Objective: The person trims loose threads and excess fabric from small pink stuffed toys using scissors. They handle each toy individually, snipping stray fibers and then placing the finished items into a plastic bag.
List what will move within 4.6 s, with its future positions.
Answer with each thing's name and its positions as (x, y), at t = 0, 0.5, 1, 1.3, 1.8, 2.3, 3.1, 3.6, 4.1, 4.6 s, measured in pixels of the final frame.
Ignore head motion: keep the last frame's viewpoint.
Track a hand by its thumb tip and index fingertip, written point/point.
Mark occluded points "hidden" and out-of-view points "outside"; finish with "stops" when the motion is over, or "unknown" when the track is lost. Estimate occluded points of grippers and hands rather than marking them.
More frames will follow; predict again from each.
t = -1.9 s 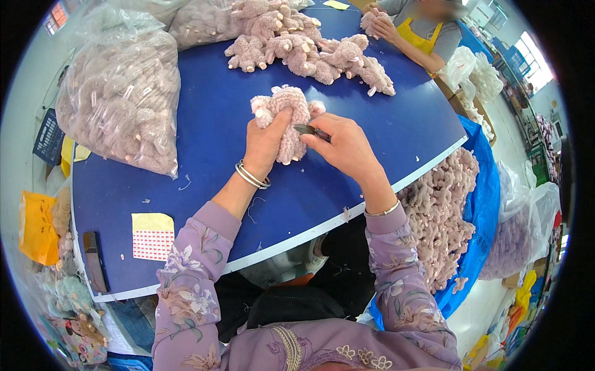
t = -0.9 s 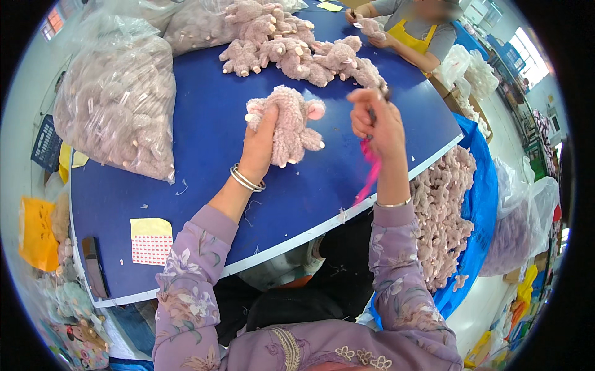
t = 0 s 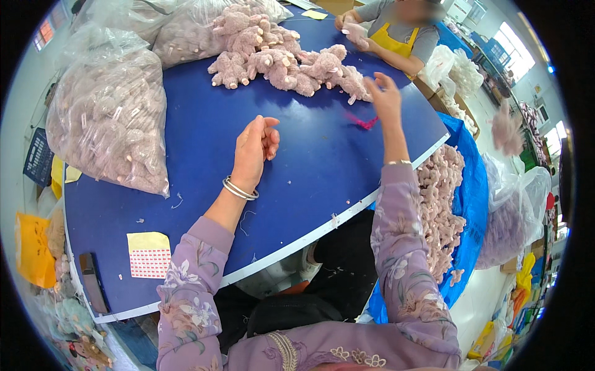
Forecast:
black thread snips with pink cord: (378, 85) (332, 110) (320, 112) (340, 99) (344, 99) (318, 111) (298, 130) (306, 127) (299, 137) (291, 137)
small pink plush toy: (355, 84) (296, 116) (280, 141) (291, 114) (286, 133) (282, 134) (273, 131) (271, 136) stops
left hand: (256, 117)/(276, 124) (281, 129)/(268, 109) (270, 125)/(278, 123) (262, 120)/(259, 112) (283, 139)/(284, 125) (260, 122)/(275, 118) (275, 129)/(277, 119) (269, 126)/(271, 119) stops
right hand: (370, 81)/(374, 78) (319, 120)/(316, 119) (307, 113)/(303, 119) (317, 103)/(317, 105) (326, 99)/(313, 110) (302, 114)/(301, 120) (283, 144)/(287, 129) (289, 134)/(287, 134) (293, 142)/(299, 144) (289, 141)/(293, 140)

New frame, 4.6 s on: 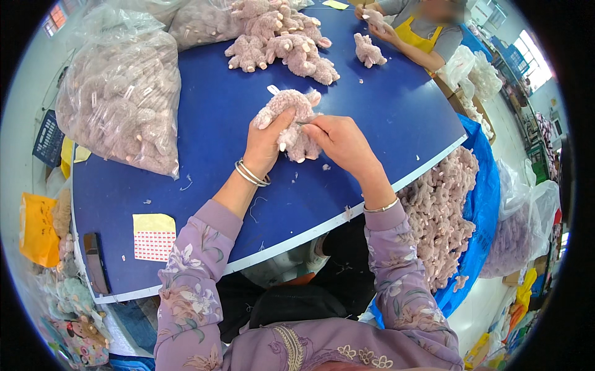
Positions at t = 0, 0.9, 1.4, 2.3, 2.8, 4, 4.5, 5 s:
black thread snips with pink cord: (311, 124) (411, 85) (327, 103) (322, 124) (334, 108) (323, 125) (319, 133) (327, 127)
small pink plush toy: (291, 121) (558, 146) hidden hidden hidden hidden hidden hidden
small pink plush toy: (247, 53) (247, 53) (247, 53) (247, 53) (283, 115) (293, 133) (291, 138) (303, 151)
small pink plush toy: hidden hidden (275, 8) (318, 79) stops
small pink plush toy: hidden hidden outside (323, 55) stops
left hand: (291, 111)/(294, 103) (276, 102)/(291, 105) (275, 5)/outside (282, 50)/(273, 42) (282, 130)/(274, 113) (295, 155)/(283, 124) (301, 157)/(289, 124) (303, 147)/(296, 140)
right hand: (308, 128)/(312, 128) (409, 79)/(394, 75) (317, 103)/(316, 116) (309, 122)/(317, 136) (320, 111)/(317, 118) (314, 130)/(315, 120) (305, 135)/(305, 131) (308, 136)/(304, 138)

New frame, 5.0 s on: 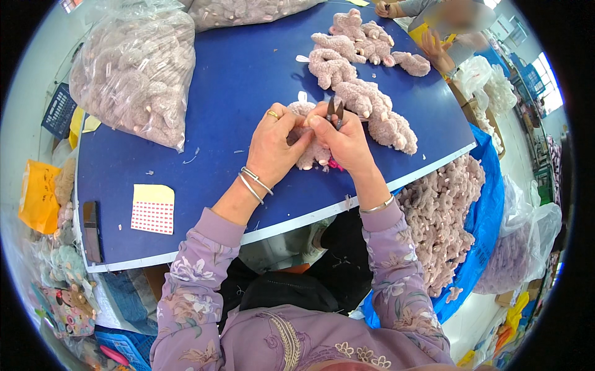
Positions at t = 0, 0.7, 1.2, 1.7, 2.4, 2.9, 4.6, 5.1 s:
black thread snips with pink cord: (335, 113) (312, 129) (312, 130) (345, 107) (323, 93) (305, 103) (302, 107) (336, 106)
small pink plush toy: (309, 134) (301, 117) (300, 115) (297, 117) (272, 97) (289, 128) (274, 107) (280, 104)
left hand: (309, 131)/(303, 124) (291, 113)/(292, 117) (291, 114)/(292, 118) (312, 174)/(301, 185) (251, 103)/(254, 95) (270, 112)/(274, 109) (252, 111)/(252, 99) (281, 116)/(287, 123)
right hand: (315, 119)/(311, 122) (313, 117)/(312, 143) (310, 119)/(314, 143) (351, 95)/(334, 109) (308, 99)/(306, 96) (296, 118)/(302, 110) (294, 118)/(294, 110) (350, 113)/(347, 105)

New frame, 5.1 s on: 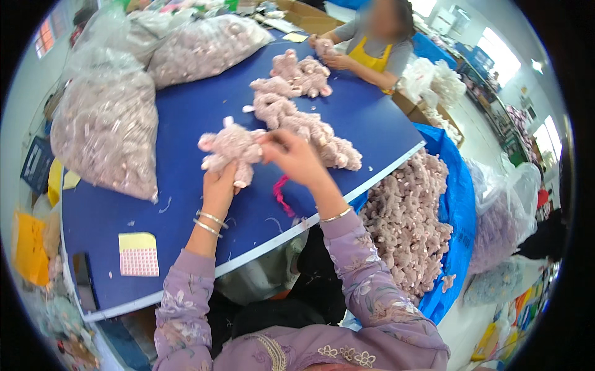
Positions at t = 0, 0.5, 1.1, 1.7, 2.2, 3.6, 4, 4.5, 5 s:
black thread snips with pink cord: (277, 144) hidden hidden (276, 133) (273, 137) (343, 125) (273, 134) (282, 135) (298, 123)
small pink plush toy: (232, 150) (234, 150) (232, 148) (245, 155) (232, 157) hidden hidden hidden hidden
small pink plush toy: (340, 153) (340, 153) (340, 153) (340, 153) (340, 153) (325, 142) (243, 160) (251, 159) (244, 166)
left hand: (236, 160)/(242, 165) (228, 156)/(236, 161) (238, 162)/(242, 164) (251, 166)/(256, 171) (209, 150)/(224, 155) (253, 173)/(260, 168) (245, 165)/(242, 150) (232, 162)/(243, 147) (241, 162)/(240, 154)
right hand: (290, 147)/(287, 141) (501, 246)/(477, 218) (462, 220)/(444, 198) (263, 146)/(262, 140) (257, 147)/(253, 145) (331, 138)/(327, 129) (260, 142)/(260, 149) (267, 150)/(268, 143) (270, 132)/(273, 134)

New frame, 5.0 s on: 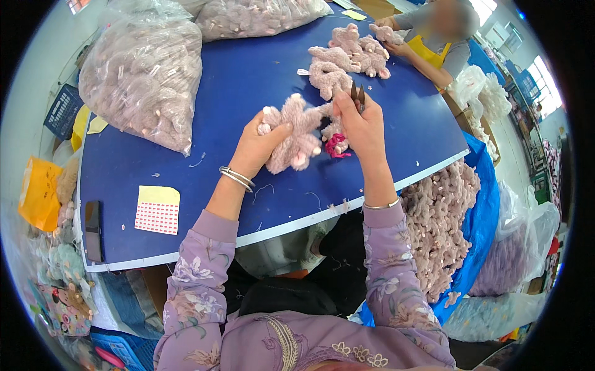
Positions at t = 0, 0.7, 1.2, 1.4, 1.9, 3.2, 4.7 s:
black thread snips with pink cord: (358, 98) (332, 115) (308, 108) (309, 120) (311, 130) (394, 110) (347, 101)
small pink plush toy: (293, 133) (283, 119) (285, 124) (288, 125) (290, 127) (556, 192) hidden
small pink plush toy: (337, 130) (337, 130) (337, 130) (337, 130) (337, 130) (337, 130) (301, 118)
left hand: (289, 128)/(288, 119) (276, 111)/(274, 112) (278, 113)/(275, 116) (281, 114)/(277, 117) (286, 117)/(280, 120) (280, 118)/(291, 122) (294, 133)/(307, 129)
right hand: (328, 102)/(329, 105) (306, 122)/(310, 113) (299, 126)/(305, 123) (305, 128)/(313, 132) (305, 133)/(315, 140) (379, 105)/(386, 99) (328, 108)/(327, 113)

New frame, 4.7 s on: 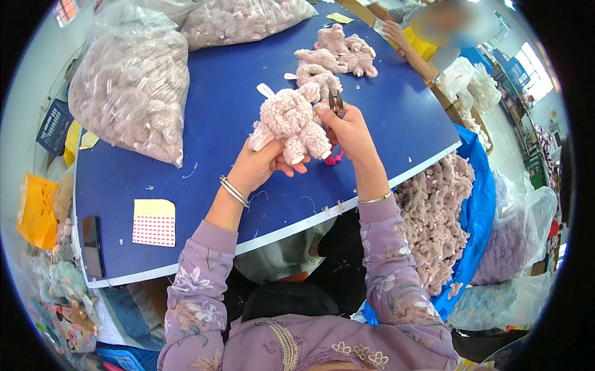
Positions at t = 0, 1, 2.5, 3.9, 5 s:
black thread snips with pink cord: (337, 103) (423, 117) (315, 114) (292, 132) (292, 139)
small pink plush toy: (291, 122) (438, 58) hidden hidden hidden
small pink plush toy: (318, 80) (318, 80) (272, 123) (267, 129) (272, 132)
left hand: (285, 138)/(298, 133) (263, 121)/(280, 115) (257, 116)/(268, 109) (255, 116)/(260, 111) (261, 119)/(266, 115)
right hand: (318, 111)/(317, 116) (437, 98)/(415, 81) (302, 120)/(302, 128) (288, 136)/(294, 136) (285, 142)/(297, 143)

